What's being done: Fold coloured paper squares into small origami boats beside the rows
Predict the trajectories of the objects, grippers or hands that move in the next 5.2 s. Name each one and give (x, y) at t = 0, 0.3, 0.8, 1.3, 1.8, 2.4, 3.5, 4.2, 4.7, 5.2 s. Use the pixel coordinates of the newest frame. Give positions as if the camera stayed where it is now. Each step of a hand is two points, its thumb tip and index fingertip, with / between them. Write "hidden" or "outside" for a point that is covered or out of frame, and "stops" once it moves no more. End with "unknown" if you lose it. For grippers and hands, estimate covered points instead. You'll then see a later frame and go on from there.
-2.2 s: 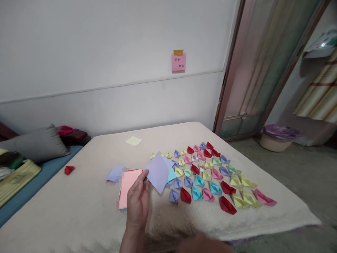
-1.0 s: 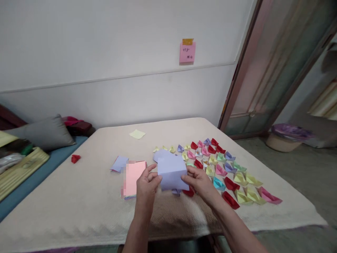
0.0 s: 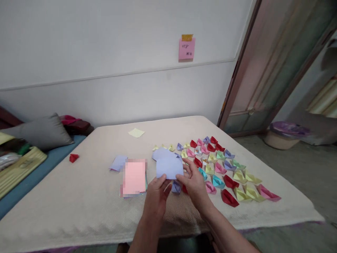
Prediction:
left hand: (166, 174)/(164, 173) (161, 172)/(160, 173) (168, 177)/(167, 173) (168, 176)/(172, 181) (170, 177)/(170, 181) (164, 175)/(163, 178) (170, 180)/(167, 171) (171, 178)/(160, 165) (169, 177)/(156, 164) (170, 178)/(168, 175)
right hand: (177, 174)/(182, 158) (178, 174)/(176, 162) (181, 182)/(173, 176) (177, 173)/(180, 176) (177, 176)/(180, 168) (180, 175)/(182, 158) (176, 175)/(181, 178) (176, 178)/(180, 162) (179, 175)/(182, 168) (179, 176)/(180, 167)

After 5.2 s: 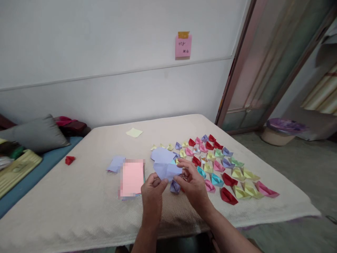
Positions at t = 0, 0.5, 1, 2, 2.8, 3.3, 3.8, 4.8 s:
lavender paper square: (167, 171) (168, 171) (170, 173) (170, 175) (169, 181) stops
left hand: (168, 178)/(166, 176) (170, 179)/(167, 174) (173, 181)/(171, 177) (172, 181)/(170, 177) (167, 184)/(165, 178) (162, 181)/(165, 181) (167, 183)/(166, 178) (165, 180)/(165, 176)
right hand: (177, 176)/(178, 167) (177, 176)/(178, 164) (177, 178)/(176, 170) (176, 175)/(177, 173) (177, 179)/(175, 177) (181, 179)/(176, 177) (177, 178)/(175, 178) (177, 178)/(173, 174)

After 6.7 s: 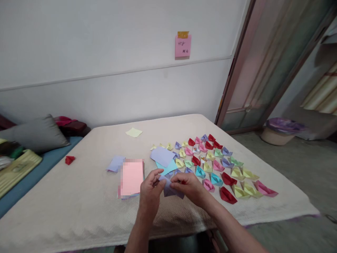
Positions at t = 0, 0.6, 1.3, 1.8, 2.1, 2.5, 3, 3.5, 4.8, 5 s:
left hand: (165, 179)/(163, 170) (161, 177)/(160, 174) (162, 177)/(163, 178) (163, 176)/(160, 173) (165, 177)/(164, 179) (159, 174)/(161, 177) (163, 178)/(163, 175) (164, 179)/(165, 180) (163, 177)/(161, 188) (160, 175)/(158, 187)
right hand: (173, 184)/(171, 189) (172, 178)/(173, 186) (168, 182)/(172, 191) (169, 180)/(171, 186) (167, 182)/(170, 188) (170, 180)/(173, 185) (171, 181)/(172, 185) (169, 183)/(171, 187) (168, 185)/(170, 188) (170, 185)/(168, 183)

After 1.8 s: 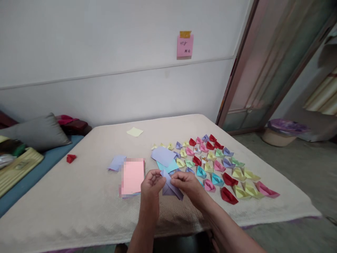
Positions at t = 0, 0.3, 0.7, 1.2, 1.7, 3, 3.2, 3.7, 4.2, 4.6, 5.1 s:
lavender paper square: (169, 186) (169, 188) (170, 185) (171, 187) (171, 188) (169, 190) (168, 188) (169, 187) (170, 185) (171, 178) (165, 180)
left hand: (164, 176)/(161, 173) (166, 176)/(165, 179) (160, 173)/(163, 177) (165, 178)/(165, 175) (165, 179)/(166, 179) (164, 177)/(162, 187) (162, 175)/(160, 186) (165, 177)/(164, 185) (166, 178)/(168, 184) (161, 175)/(161, 177) (162, 178)/(164, 176)
right hand: (171, 180)/(172, 185) (168, 182)/(171, 187) (172, 180)/(174, 185) (172, 181)/(174, 184) (171, 182)/(173, 186) (170, 185)/(171, 187) (171, 185)/(169, 182) (173, 183)/(170, 184) (174, 181)/(171, 181) (175, 174)/(174, 173) (170, 181)/(166, 183)

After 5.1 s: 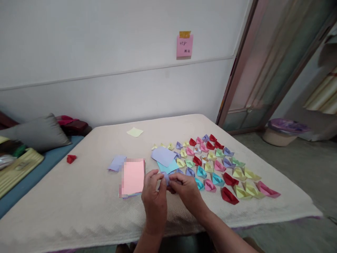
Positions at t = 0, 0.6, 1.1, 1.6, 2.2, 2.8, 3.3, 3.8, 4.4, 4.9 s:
lavender paper square: (165, 181) (166, 181) (164, 179) (162, 180) (166, 183) (167, 186) (168, 188) (168, 189) (169, 192) (169, 192)
left hand: (162, 178)/(165, 176) (162, 178)/(165, 175) (163, 181)/(165, 175) (163, 176)/(165, 178) (158, 173)/(159, 172) (164, 177)/(164, 175) (164, 178)/(162, 175) (164, 180)/(161, 179) (163, 181)/(166, 186) (164, 182)/(166, 187)
right hand: (170, 181)/(167, 183) (170, 181)/(165, 182) (167, 182)/(164, 186) (168, 180)/(164, 184) (170, 181)/(169, 179) (170, 184)/(169, 183) (170, 186)/(169, 184) (169, 186)/(169, 184) (170, 190)/(170, 186) (170, 191)/(170, 187)

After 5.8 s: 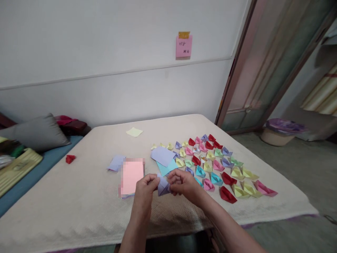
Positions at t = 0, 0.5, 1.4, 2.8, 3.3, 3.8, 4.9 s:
lavender paper square: (163, 186) (164, 180) (167, 178) (167, 180) (165, 184) (166, 184) (168, 182)
left hand: (161, 177)/(161, 184) (163, 180)/(162, 179) (166, 183)/(165, 184) (160, 178)/(162, 184) (163, 186)/(161, 184) (162, 181)/(158, 177) (168, 182)/(166, 179)
right hand: (170, 188)/(169, 180) (173, 181)/(172, 184) (175, 178)/(173, 178) (174, 179)/(172, 186) (172, 186)/(173, 191) (174, 181)/(177, 180) (172, 181)/(172, 178)

